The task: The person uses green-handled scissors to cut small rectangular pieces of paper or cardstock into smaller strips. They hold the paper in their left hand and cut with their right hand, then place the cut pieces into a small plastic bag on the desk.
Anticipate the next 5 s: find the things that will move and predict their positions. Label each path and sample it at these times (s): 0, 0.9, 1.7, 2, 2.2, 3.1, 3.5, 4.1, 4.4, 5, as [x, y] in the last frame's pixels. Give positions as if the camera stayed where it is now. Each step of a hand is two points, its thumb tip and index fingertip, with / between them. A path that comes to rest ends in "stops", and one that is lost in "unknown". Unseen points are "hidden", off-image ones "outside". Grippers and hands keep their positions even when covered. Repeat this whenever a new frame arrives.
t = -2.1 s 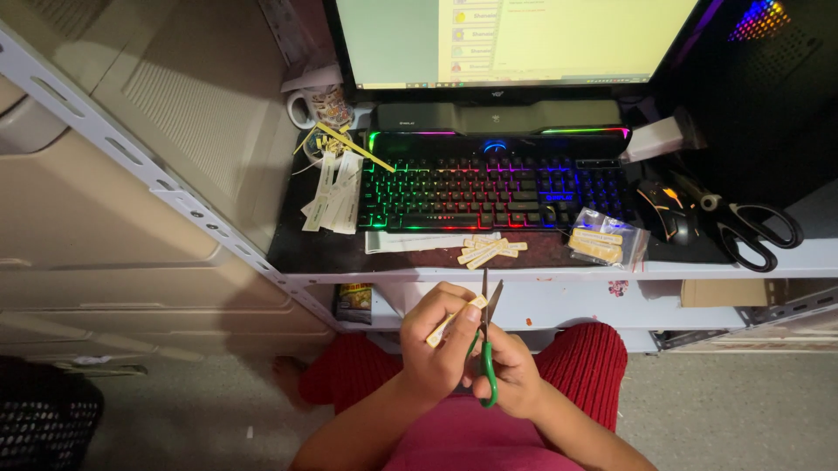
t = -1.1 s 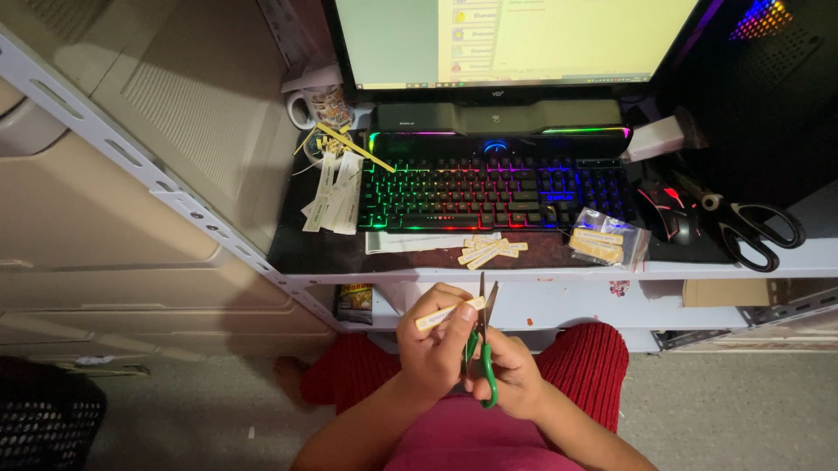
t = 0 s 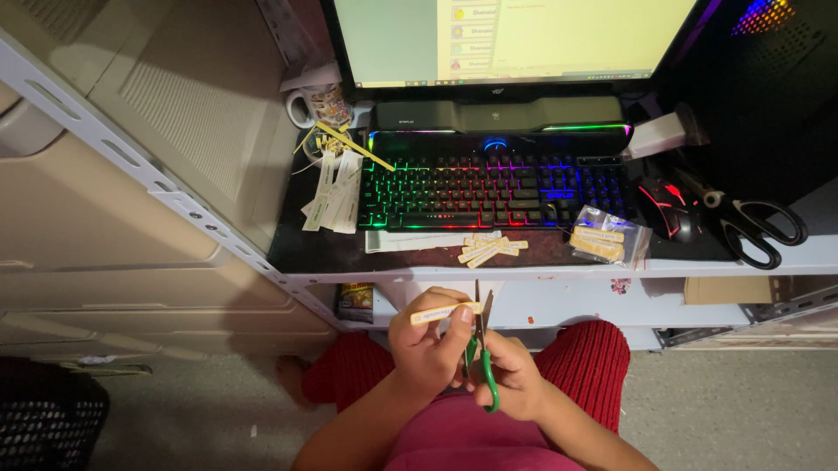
single yellow label strip: [445, 313] [444, 311] [444, 310] [444, 310] [444, 311] [442, 308] [443, 309] [442, 308] [439, 302] [437, 290]
left hand: [464, 308]/[465, 310] [460, 304]/[460, 306] [461, 303]/[461, 305] [461, 303]/[461, 305] [460, 304]/[460, 306] [460, 302]/[459, 310] [460, 302]/[462, 307] [459, 300]/[459, 305] [456, 298]/[461, 303] [449, 296]/[450, 308]
right hand: [481, 398]/[465, 370] [474, 392]/[460, 362] [479, 391]/[456, 362] [478, 389]/[457, 361] [477, 389]/[456, 360] [476, 389]/[458, 365] [482, 389]/[456, 360] [475, 382]/[458, 366] [477, 383]/[449, 351] [471, 385]/[452, 357]

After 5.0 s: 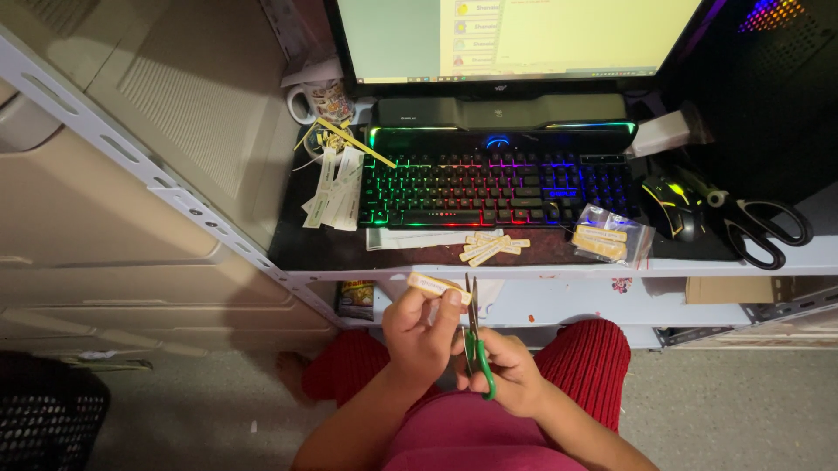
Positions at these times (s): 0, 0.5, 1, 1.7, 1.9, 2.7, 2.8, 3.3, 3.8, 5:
green-handled scissors: [474, 336] [470, 340] [486, 324] [452, 370] [444, 367] [376, 402] [385, 401] [497, 359] [571, 335] [574, 278]
bunch of cut yellow label strips: [491, 246] [491, 246] [491, 246] [491, 246] [491, 246] [491, 246] [491, 246] [491, 246] [491, 246] [510, 258]
bunch of long white paper strips: [335, 188] [335, 188] [335, 188] [335, 188] [335, 188] [350, 186] [348, 185] [340, 172] [328, 193] [328, 193]
left hand: [451, 293]/[452, 305] [447, 289]/[442, 310] [451, 286]/[448, 287] [480, 248]/[479, 239] [431, 244]/[432, 234] [362, 187]/[315, 153] [362, 195]/[322, 164] [344, 198]/[313, 168] [497, 261]/[485, 236] [507, 272]/[494, 257]
right hand: [473, 383]/[454, 355] [464, 384]/[454, 359] [483, 368]/[457, 331] [454, 387]/[447, 358] [460, 380]/[452, 356] [435, 404]/[431, 347] [437, 403]/[432, 346] [483, 372]/[493, 339] [545, 364]/[551, 333] [570, 326]/[585, 300]

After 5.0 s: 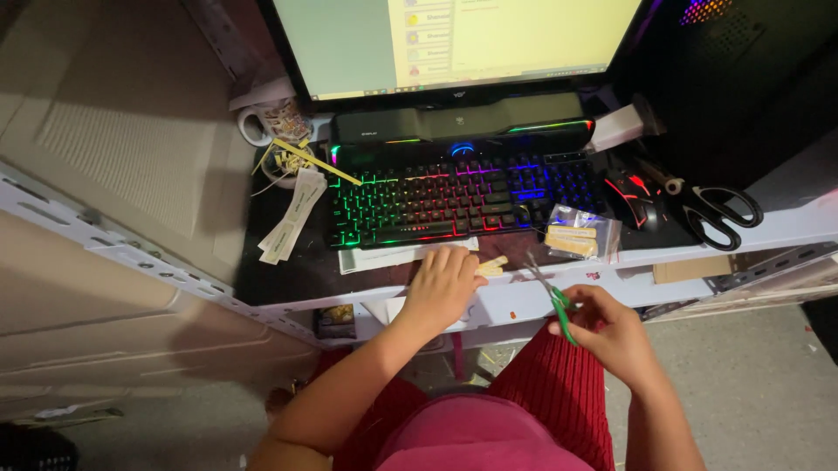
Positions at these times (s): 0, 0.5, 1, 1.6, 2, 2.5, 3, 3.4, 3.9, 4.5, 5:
green-handled scissors: [555, 297] [507, 274] [433, 274] [417, 266] stops
bunch of cut yellow label strips: [487, 267] [456, 262] [370, 272] [450, 260] [501, 247] [482, 254] [483, 255] [479, 258] [483, 256] stops
left hand: [485, 280]/[471, 267] [450, 273]/[455, 272] [348, 295]/[356, 286] [433, 278]/[436, 258] [491, 256]/[498, 244] [468, 262]/[467, 251] [483, 263]/[471, 260] [492, 269]/[477, 251] [477, 262]/[475, 243] [475, 264]/[474, 258] [482, 260]/[477, 257]
right hand: [552, 328]/[564, 301] [526, 298]/[523, 268] [467, 282]/[456, 272] [453, 278]/[453, 258] [510, 251]/[507, 234] [498, 257]/[496, 247] [497, 256]/[492, 247] [492, 258]/[488, 248] [495, 260]/[492, 239] [508, 258]/[509, 222] [510, 262]/[505, 228]

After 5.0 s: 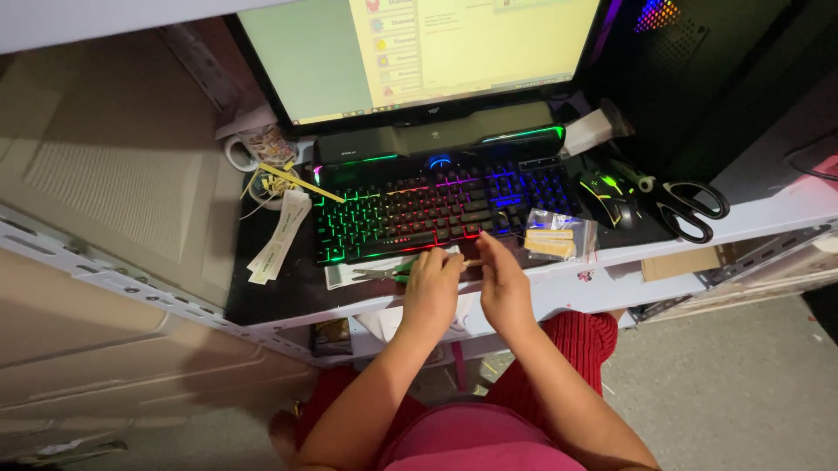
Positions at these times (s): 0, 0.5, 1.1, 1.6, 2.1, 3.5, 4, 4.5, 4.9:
bunch of cut yellow label strips: [470, 263] [472, 264] [475, 262] [562, 240] [597, 247] [475, 255] [474, 260] [473, 261] [504, 267]
left hand: [465, 266]/[460, 263] [458, 266]/[454, 261] [458, 270]/[465, 262] [535, 242]/[545, 229] [548, 242]/[550, 240] [469, 261]/[471, 244] [460, 264]/[463, 259] [454, 267]/[462, 257] [490, 259]/[490, 245]
right hand: [491, 266]/[483, 233] [493, 262]/[489, 247] [489, 260]/[486, 245] [579, 249]/[591, 227] [610, 258]/[626, 239] [486, 260]/[485, 249] [490, 260]/[486, 249] [488, 260]/[482, 250] [521, 272]/[523, 259]

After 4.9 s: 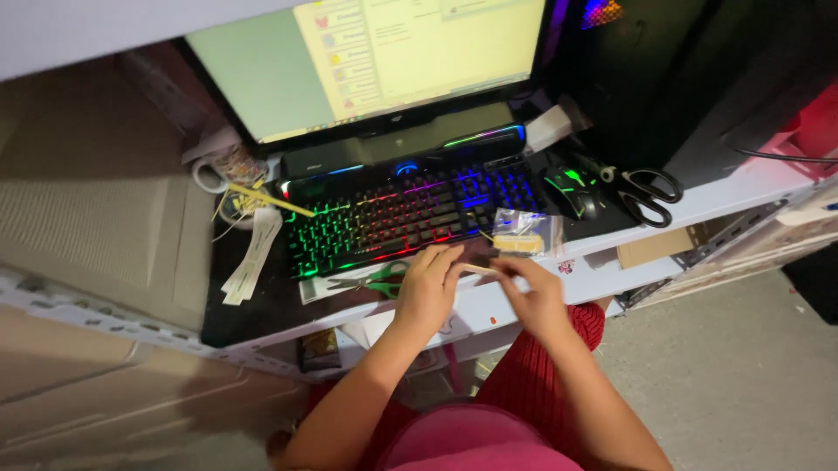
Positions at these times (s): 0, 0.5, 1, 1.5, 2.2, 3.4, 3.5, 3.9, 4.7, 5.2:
bunch of cut yellow label strips: [477, 270] [621, 287] [625, 286] [616, 281] [537, 256] hidden hidden hidden hidden hidden
small zip bag with yellow labels: [526, 233] [529, 246] [522, 238] [529, 238] [516, 277] [469, 316] [476, 312] [470, 313] [617, 261] [473, 304]
left hand: [462, 263]/[462, 249] [550, 253]/[573, 225] [553, 232]/[555, 222] [556, 230]/[551, 220] [502, 279]/[495, 271] [477, 300]/[469, 295] [475, 290]/[470, 288] [460, 279]/[458, 279] [386, 274]/[384, 259] [474, 338]/[459, 273]
right hand: [494, 273]/[495, 260] [630, 302]/[644, 287] [634, 299]/[650, 284] [624, 295]/[639, 279] [558, 262]/[563, 242] [480, 290]/[467, 271] [480, 280]/[463, 244] [473, 279]/[460, 255] [583, 290]/[592, 296] [491, 310]/[494, 308]

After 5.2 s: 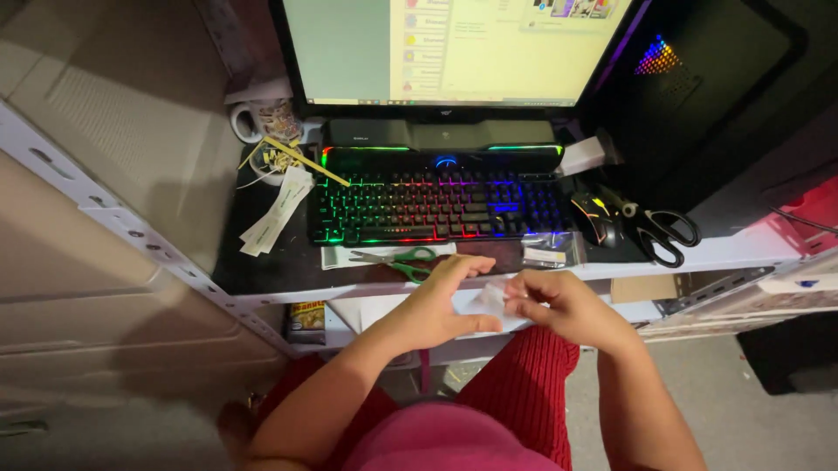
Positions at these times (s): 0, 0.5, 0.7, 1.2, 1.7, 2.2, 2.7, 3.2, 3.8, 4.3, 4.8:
small zip bag with yellow labels: [491, 300] [492, 281] [493, 277] [487, 273] [487, 278] [471, 296] [474, 297] [437, 265] [450, 302] [452, 321] [535, 366]
small zip bag with white labels: [551, 250] [551, 250] [551, 250] [551, 250] [551, 250] [551, 250] [551, 250] [551, 250] [551, 250] [562, 249] [530, 345]
left hand: [498, 329]/[492, 266] [482, 281]/[483, 265] [483, 285]/[470, 242] [470, 279]/[463, 232] [472, 275]/[474, 257] [466, 267]/[468, 261] [474, 287]/[472, 286] [408, 252]/[413, 253] [451, 279]/[455, 276] [444, 306]/[444, 302] [556, 360]/[554, 359]
right hand: [512, 307]/[516, 306] [512, 272]/[514, 262] [514, 263]/[515, 253] [497, 281]/[494, 275] [480, 300]/[486, 293] [485, 286]/[488, 275] [477, 292]/[480, 292] [541, 286]/[541, 286] [560, 252]/[600, 246] [581, 267]/[587, 268] [540, 356]/[540, 354]

